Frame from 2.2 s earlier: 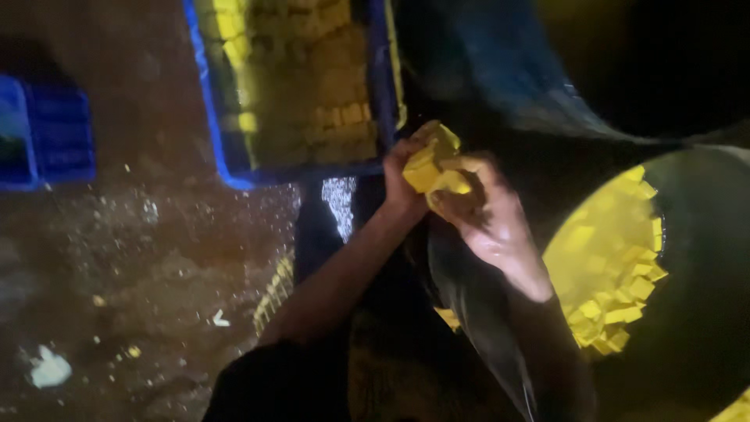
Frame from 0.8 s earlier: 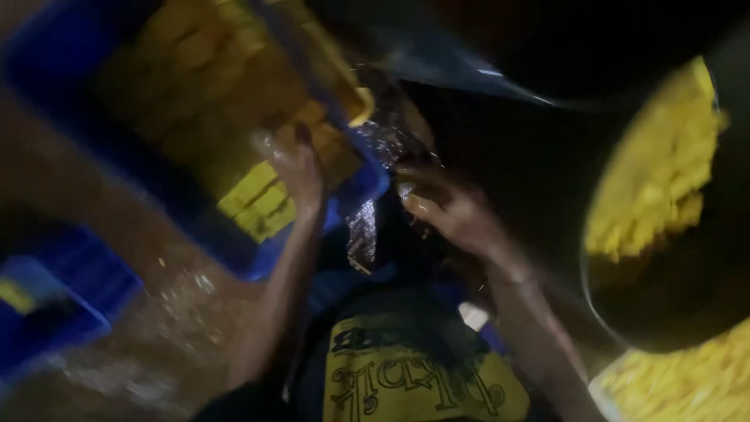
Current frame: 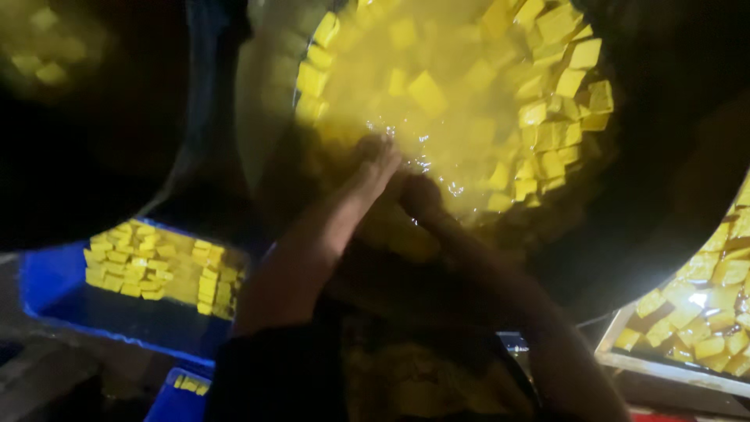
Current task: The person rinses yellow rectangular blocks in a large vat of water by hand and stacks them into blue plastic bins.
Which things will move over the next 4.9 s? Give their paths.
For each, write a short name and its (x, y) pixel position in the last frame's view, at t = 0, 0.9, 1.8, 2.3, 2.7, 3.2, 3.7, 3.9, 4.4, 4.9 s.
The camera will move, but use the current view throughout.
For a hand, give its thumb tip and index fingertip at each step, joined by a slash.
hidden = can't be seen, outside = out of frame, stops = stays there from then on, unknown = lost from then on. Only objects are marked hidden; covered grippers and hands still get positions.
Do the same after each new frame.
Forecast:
stack of yellow blocks: hidden (446, 101) (418, 50) outside outside (98, 152) (188, 178) (195, 194) (233, 202) (227, 224)
left hand: (389, 152)/(384, 148) (458, 101)/(448, 81) (390, 36)/(416, 24) outside outside (103, 151)/(80, 133) (186, 166)/(195, 149) (200, 183)/(209, 164) (228, 214)/(250, 205) (258, 234)/(233, 231)
right hand: (398, 184)/(409, 171) (457, 58)/(463, 49) (415, 57)/(427, 18) (412, 108)/(412, 100) (375, 90)/(392, 93) (346, 87)/(330, 74) (190, 194)/(168, 171) (177, 211)/(131, 188) (211, 209)/(214, 193) (218, 219)/(222, 200)

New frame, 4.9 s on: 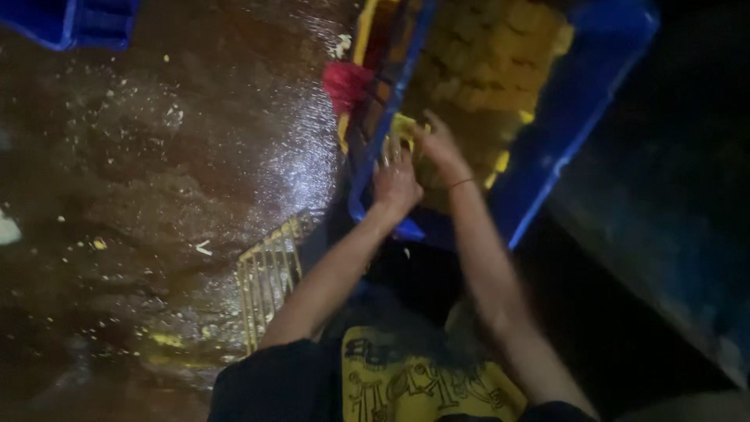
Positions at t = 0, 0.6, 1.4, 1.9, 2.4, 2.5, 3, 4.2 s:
stack of yellow blocks: hidden hidden hidden hidden (530, 301) (550, 305) (629, 338) (735, 348)
left hand: (407, 181)/(399, 143) (671, 365)/(712, 335) (502, 287)/(504, 283) (506, 280)/(514, 270) (525, 312)/(524, 300) (554, 314)/(549, 306) (620, 305)/(618, 311) outside
right hand: (413, 126)/(427, 112) outside (510, 326)/(524, 324) (575, 332)/(589, 327) (597, 330)/(610, 321) (612, 362)/(623, 350) (658, 379)/(659, 364) (580, 305)/(584, 306)

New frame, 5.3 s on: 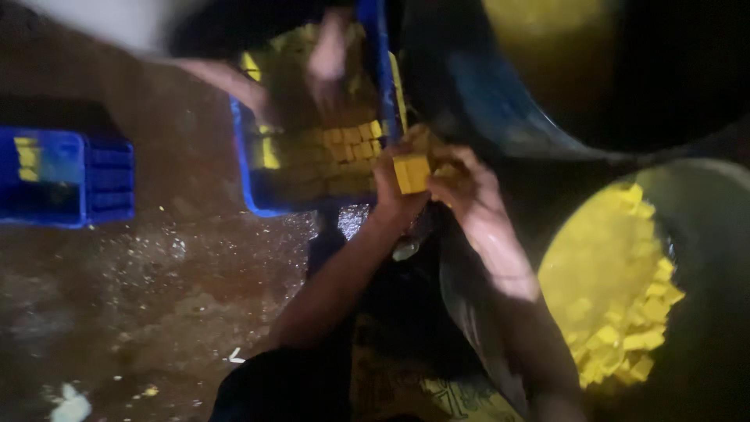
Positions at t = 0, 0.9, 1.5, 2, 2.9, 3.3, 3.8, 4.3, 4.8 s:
stack of yellow blocks: (415, 164) (364, 125) (364, 129) hidden hidden hidden hidden hidden hidden
stack of yellow blocks: hidden hidden hidden hidden hidden hidden (578, 312) (579, 281) (619, 317)
left hand: (403, 144)/(419, 141) (382, 160)/(380, 144) (360, 179)/(355, 159) (532, 236)/(551, 217) (545, 340)/(546, 333) (550, 351)/(558, 346) (573, 318)/(585, 314) (585, 272)/(590, 268) (610, 285)/(619, 286)
right hand: (432, 188)/(433, 155) (363, 103)/(364, 96) (389, 133)/(383, 125) (622, 405)/(618, 362) (511, 346)/(509, 335) (620, 369)/(614, 353) (625, 334)/(625, 321) (637, 314)/(652, 293) (657, 346)/(653, 330)

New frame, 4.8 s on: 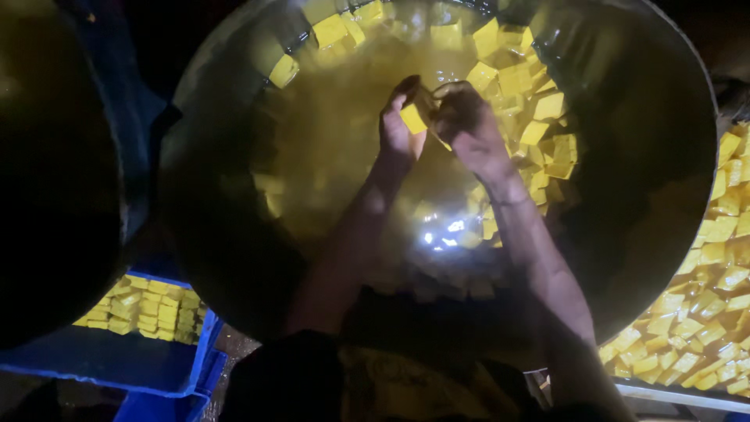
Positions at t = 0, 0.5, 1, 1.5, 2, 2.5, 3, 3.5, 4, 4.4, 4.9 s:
stack of yellow blocks: (418, 114) (364, 82) (368, 42) (103, 271) (157, 294) (169, 286) (206, 238) hidden hidden hidden hidden
left hand: (403, 87)/(416, 73) (337, 72)/(357, 59) (333, 28)/(356, 0) (44, 298)/(74, 233) (145, 291)/(155, 267) (142, 282)/(168, 247) (165, 255)/(177, 250) (158, 256)/(130, 248) (395, 199)/(394, 198) (383, 224)/(383, 218) (407, 133)/(402, 125)
right hand: (428, 121)/(430, 101) (403, 43)/(409, 30) (370, 105)/(369, 103) (357, 148)/(345, 149) (177, 316)/(158, 299) (149, 313)/(136, 281) (211, 235)/(212, 218) (246, 339)/(237, 308) (417, 176)/(415, 155) (394, 192)/(393, 189) (420, 86)/(427, 76)

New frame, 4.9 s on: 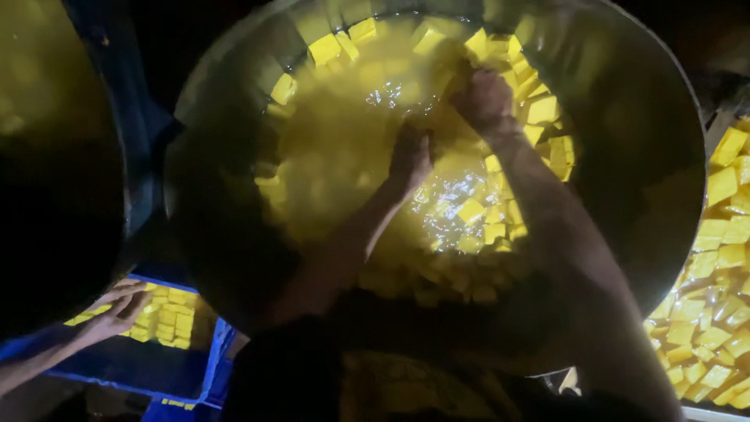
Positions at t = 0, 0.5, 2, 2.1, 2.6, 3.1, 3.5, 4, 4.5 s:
stack of yellow blocks: hidden (411, 120) (223, 72) (206, 101) (151, 237) (237, 242) (233, 261) (236, 253) hidden
left hand: (435, 145)/(430, 136) (400, 101)/(413, 95) (158, 59)/(182, 28) (144, 88)/(164, 55) (113, 264)/(140, 249) (234, 221)/(241, 193) (203, 250)/(248, 215) (203, 252)/(226, 241) (195, 244)/(190, 235)
right hand: (452, 96)/(460, 84) (442, 127)/(438, 111) (402, 143)/(398, 122) (390, 137)/(394, 120) (363, 180)/(341, 152) (217, 280)/(200, 252) (194, 298)/(197, 268) (229, 278)/(236, 251) (223, 289)/(225, 258)

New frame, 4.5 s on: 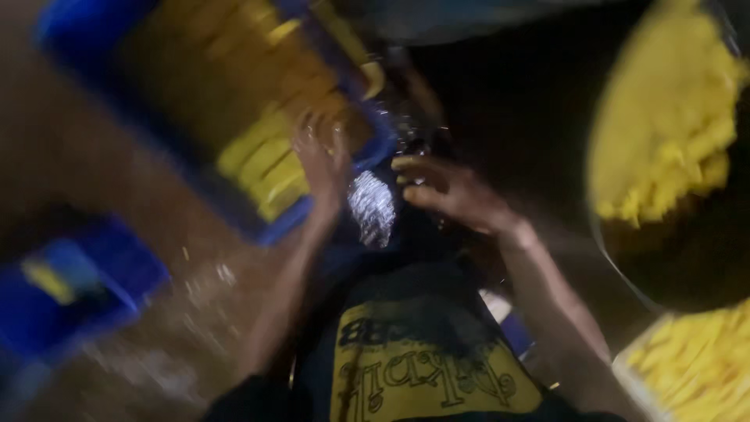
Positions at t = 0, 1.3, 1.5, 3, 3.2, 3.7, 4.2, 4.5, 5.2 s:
large round metal vat: (680, 147) (713, 129) outside (683, 145) stops
stack of yellow blocks: hidden hidden hidden (585, 114) (574, 112) (584, 97) (621, 86) (615, 40) (733, 6)
left hand: (340, 133)/(326, 119) (665, 178)/(635, 171) (622, 240)/(590, 233) (584, 121)/(589, 108) (578, 128)/(586, 106) (593, 79)/(601, 78) (593, 57)/(620, 54) (603, 12)/(620, 9) (722, 43)/outside
right hand: (413, 198)/(404, 166) (697, 271)/(711, 265) (625, 258)/(628, 250) (657, 120)/(662, 119) (595, 102)/(594, 112) (700, 145)/(672, 110) (671, 102)/(668, 68) (556, 84)/(569, 65) (568, 95)/(562, 91)

